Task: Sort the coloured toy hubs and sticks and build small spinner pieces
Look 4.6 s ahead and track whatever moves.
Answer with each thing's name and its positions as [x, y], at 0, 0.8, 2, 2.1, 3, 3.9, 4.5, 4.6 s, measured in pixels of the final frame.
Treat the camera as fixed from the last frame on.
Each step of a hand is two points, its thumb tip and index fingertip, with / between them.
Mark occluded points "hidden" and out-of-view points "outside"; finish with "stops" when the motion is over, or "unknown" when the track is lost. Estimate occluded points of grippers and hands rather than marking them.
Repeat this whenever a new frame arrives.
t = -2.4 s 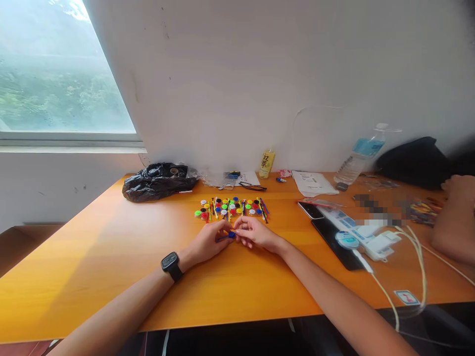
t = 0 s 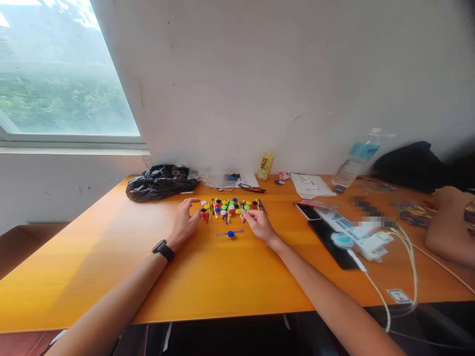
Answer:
blue toy spinner: [231, 234] [231, 234] [231, 234] [231, 234] [231, 234] [244, 233] [282, 229] [282, 229]
green toy stick: hidden hidden [242, 211] [242, 211] [233, 214] [236, 233] [238, 219] [236, 219]
left hand: [198, 209]/[200, 203] [208, 214]/[208, 203] [212, 219]/[207, 222] [210, 219]/[207, 222] [220, 220]/[218, 222] [215, 221]/[225, 223] [229, 234]/[227, 232] [231, 235]/[228, 232]
right hand: [241, 210]/[244, 224] [239, 215]/[240, 229] [243, 213]/[243, 226] [242, 213]/[243, 226] [239, 215]/[240, 203] [241, 234]/[243, 236] [247, 216]/[250, 224] [240, 218]/[242, 228]

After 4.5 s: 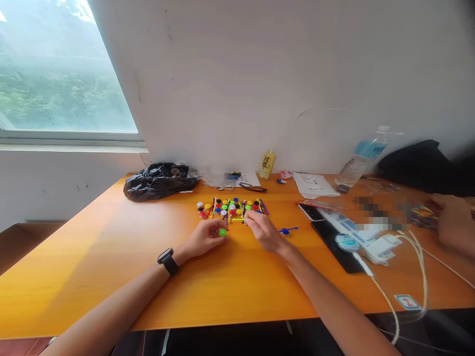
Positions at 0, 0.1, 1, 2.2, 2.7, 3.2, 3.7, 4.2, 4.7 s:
green toy stick: [239, 220] [236, 220] [226, 233] [227, 230] [227, 231] [228, 228] [229, 228] [229, 230] [230, 233]
right hand: [249, 217]/[251, 225] [241, 220]/[243, 230] [230, 233]/[233, 241] unknown

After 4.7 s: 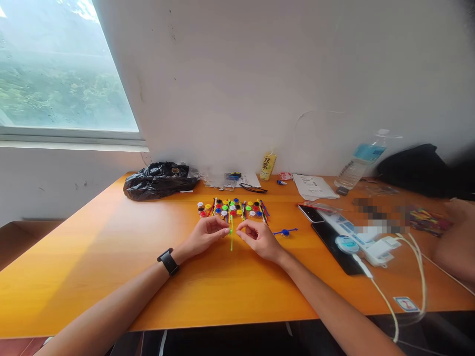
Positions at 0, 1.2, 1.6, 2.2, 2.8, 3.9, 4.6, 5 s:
green toy hub: [230, 230] [233, 234] [235, 235] [283, 212] hidden hidden hidden hidden
green toy stick: [232, 233] [233, 235] [234, 235] [278, 210] hidden hidden hidden hidden
left hand: [232, 231]/[229, 231] [233, 234]/[229, 233] [236, 240]/[232, 238] [201, 212]/[201, 202] [205, 216]/[205, 214] [210, 213]/[215, 206] [212, 205]/[212, 207] [209, 196]/[210, 197]
right hand: [238, 233]/[238, 234] [235, 239]/[235, 234] [235, 238]/[234, 236] [282, 213]/[279, 212] [285, 214]/[281, 216] [269, 213]/[272, 221] [266, 214]/[269, 222] [263, 214]/[265, 221]

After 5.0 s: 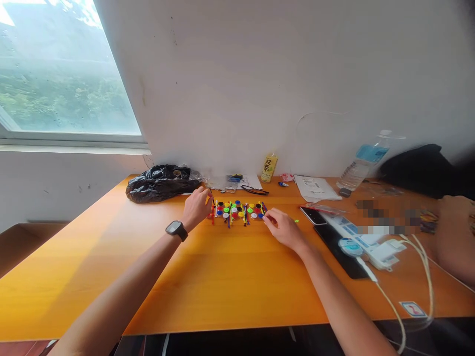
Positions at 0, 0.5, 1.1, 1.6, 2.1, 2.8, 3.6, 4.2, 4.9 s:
black toy stick: [212, 203] [228, 225] [239, 233] [239, 225] [238, 226] [237, 235] stops
left hand: [211, 198]/[212, 199] [225, 222]/[226, 224] [230, 236]/[237, 236] [236, 238]/[233, 236] [235, 234]/[234, 230] [236, 236]/[237, 233] [236, 234]/[239, 231] [237, 235]/[235, 229] [236, 233]/[227, 230]
right hand: [265, 217]/[267, 223] [248, 226]/[249, 230] [239, 239]/[234, 234] [243, 232]/[239, 222] [243, 231]/[243, 231] [239, 235]/[240, 240] [243, 232]/[241, 234] [244, 239]/[240, 214] [248, 228]/[257, 245]

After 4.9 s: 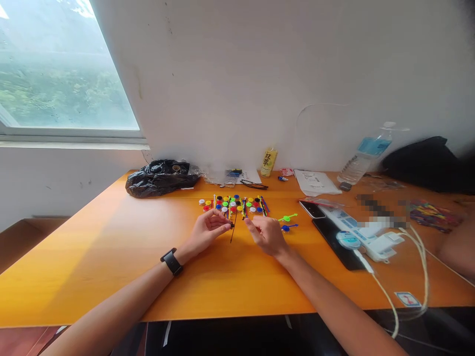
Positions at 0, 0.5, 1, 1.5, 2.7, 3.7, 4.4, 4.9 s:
left hand: [233, 225]/[225, 223] [233, 226]/[227, 222] [233, 226]/[228, 224] [234, 226]/[227, 225] [232, 224]/[225, 227] [231, 222]/[225, 227] [232, 223]/[227, 227] [236, 233]/[232, 232]
right hand: [245, 221]/[255, 238] [244, 224]/[245, 231] [239, 230]/[236, 228] [241, 231]/[236, 212] [268, 213]/[255, 206] [250, 214]/[253, 209] [244, 222]/[258, 232] [237, 238]/[232, 233]

